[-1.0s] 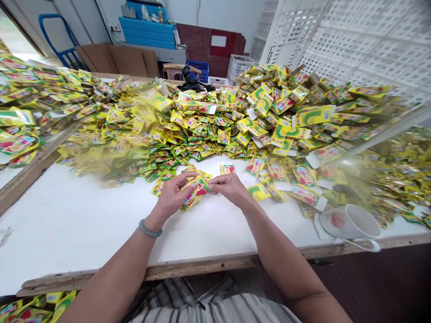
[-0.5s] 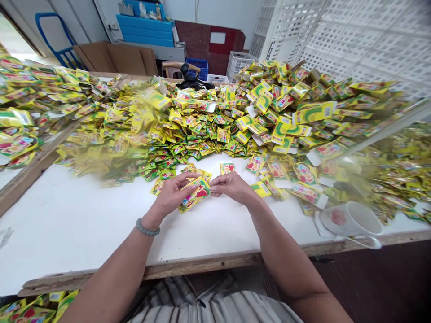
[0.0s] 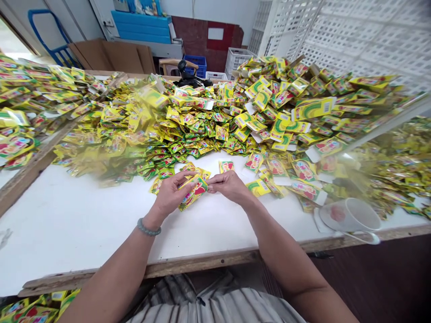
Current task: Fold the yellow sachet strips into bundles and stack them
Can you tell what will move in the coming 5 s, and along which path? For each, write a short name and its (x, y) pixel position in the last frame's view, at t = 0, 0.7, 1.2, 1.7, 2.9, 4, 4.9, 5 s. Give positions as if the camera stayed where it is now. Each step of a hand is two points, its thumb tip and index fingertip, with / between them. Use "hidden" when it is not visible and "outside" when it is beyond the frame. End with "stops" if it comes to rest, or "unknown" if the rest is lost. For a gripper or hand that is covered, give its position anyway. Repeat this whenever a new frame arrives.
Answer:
yellow printed carton: (226, 167) (226, 167) (224, 169) (211, 175) (221, 184) (197, 186) (199, 191) (199, 191)
bunch of yellow sachets: hidden (196, 174) (196, 174) (196, 174) (209, 169) (225, 157) (214, 171) (214, 171)
left hand: (199, 183)/(198, 175) (196, 175)/(193, 162) unknown
right hand: (206, 188)/(202, 185) (197, 179)/(194, 171) (216, 172)/(225, 161) (206, 174)/(207, 170) (210, 167)/(211, 163) (221, 158)/(222, 160) (211, 172)/(214, 172) (211, 169)/(214, 171)

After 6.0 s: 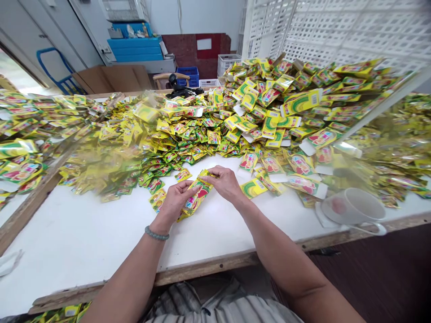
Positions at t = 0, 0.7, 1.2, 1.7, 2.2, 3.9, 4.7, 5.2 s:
yellow printed carton: (195, 197) (192, 199) (194, 186) (189, 193) (187, 191) (187, 191) hidden hidden
yellow printed carton: (249, 161) (249, 161) (249, 161) (249, 161) (249, 161) (249, 161) (252, 165) (202, 192)
left hand: (201, 186)/(199, 185) (199, 184)/(196, 181) (197, 185)/(190, 170) (192, 181)/(188, 174) (188, 178)/(184, 173) (185, 176)/(179, 177) unknown
right hand: (201, 175)/(202, 177) (194, 183)/(193, 181) (200, 176)/(203, 167) (194, 180)/(195, 179) (192, 181)/(195, 179) (197, 180)/(190, 180) (238, 161)/(244, 156) (196, 197)/(195, 192)

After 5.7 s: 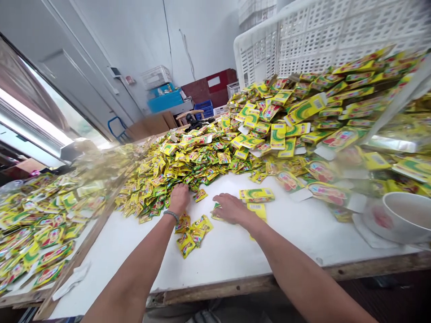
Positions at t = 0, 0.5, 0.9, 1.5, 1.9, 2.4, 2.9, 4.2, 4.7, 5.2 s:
yellow printed carton: (220, 212) (225, 214) (225, 214) (225, 214) (225, 214) (225, 214) (225, 214) (209, 203) (208, 207) (211, 204)
bunch of green-yellow sachets: hidden (209, 191) (219, 183) (221, 185) (216, 195) (218, 196) (215, 196) (226, 185) (225, 194) (221, 192)
left hand: (189, 190)/(190, 191) (206, 187)/(199, 191) (191, 183)/(184, 182) (196, 192)/(199, 194) (187, 191)/(190, 193) (206, 202)/(195, 208) (208, 193)/(204, 193) (219, 213)/(208, 202) (213, 203)/(205, 204) (215, 203)/(214, 199)
right hand: (214, 209)/(213, 203) (208, 194)/(213, 194) (217, 184)/(220, 184) (218, 187)/(217, 181) (214, 193)/(214, 194) (216, 192)/(217, 193) (212, 193)/(215, 194) (223, 186)/(223, 182) (223, 195)/(221, 192) (220, 192)/(219, 183)

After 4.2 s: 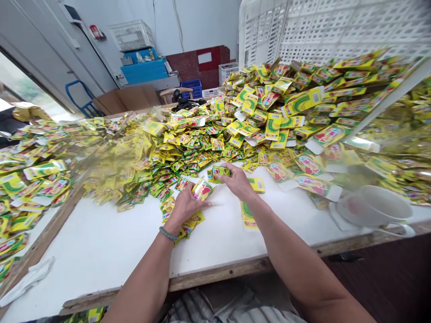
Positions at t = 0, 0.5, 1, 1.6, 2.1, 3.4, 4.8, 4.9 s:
bunch of green-yellow sachets: (220, 173) (217, 182) (214, 180) hidden hidden hidden hidden hidden
left hand: (210, 201)/(199, 190) (206, 192)/(197, 192) (209, 191)/(206, 187) (205, 185)/(201, 183) (205, 189)/(198, 176) (203, 187)/(195, 177) (195, 181)/(190, 180) (195, 181)/(190, 180)
right hand: (217, 174)/(216, 170) (216, 183)/(214, 180) (214, 181)/(212, 171) (209, 177)/(210, 171) (205, 181)/(208, 181) (202, 182)/(205, 175) (204, 186)/(198, 184) (202, 186)/(197, 183)

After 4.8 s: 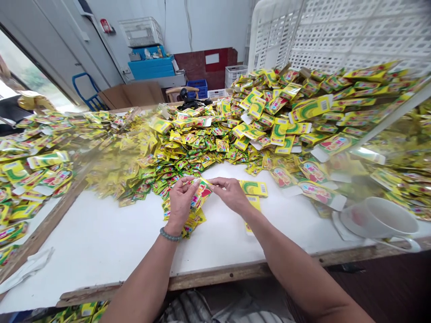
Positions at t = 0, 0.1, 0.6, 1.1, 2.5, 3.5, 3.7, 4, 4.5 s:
bunch of yellow sachets: (195, 219) (195, 219) (195, 219) (195, 219) (184, 219) (206, 191) stops
left hand: (200, 181)/(195, 179) (199, 181)/(194, 179) (201, 184)/(197, 181) (201, 182)/(196, 181) (124, 218)/(120, 219) (202, 194)/(198, 189) (201, 194)/(198, 189) (200, 195)/(199, 190) (207, 195)/(198, 185)
right hand: (208, 186)/(203, 184) (207, 187)/(202, 183) (211, 188)/(205, 187) (212, 191)/(201, 187) (187, 221)/(183, 212) (212, 184)/(210, 177) (211, 183)/(210, 176) (210, 186)/(208, 180) (205, 191)/(208, 188)

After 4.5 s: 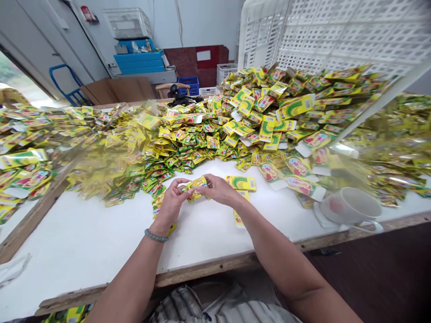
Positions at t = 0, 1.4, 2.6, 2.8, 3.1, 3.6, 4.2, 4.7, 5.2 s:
yellow printed carton: (242, 183) (197, 180) (196, 203) (195, 204) (193, 200) (195, 196) (190, 191) (189, 195) (193, 197)
bunch of yellow sachets: (195, 187) (211, 172) (207, 182) (202, 185) hidden hidden hidden hidden hidden
left hand: (197, 191)/(189, 181) (196, 183)/(184, 181) (207, 201)/(202, 193) (207, 200)/(202, 195) (204, 194)/(199, 190) (205, 195)/(199, 182) (197, 187)/(189, 175) (197, 187)/(186, 178) (201, 192)/(192, 180)
right hand: (195, 187)/(198, 185) (205, 171)/(206, 171) (205, 183)/(207, 185) (201, 188)/(202, 188) (198, 183)/(197, 183) (195, 184)/(198, 191) (198, 180)/(196, 178) (196, 181)/(194, 181) (198, 182)/(200, 183)

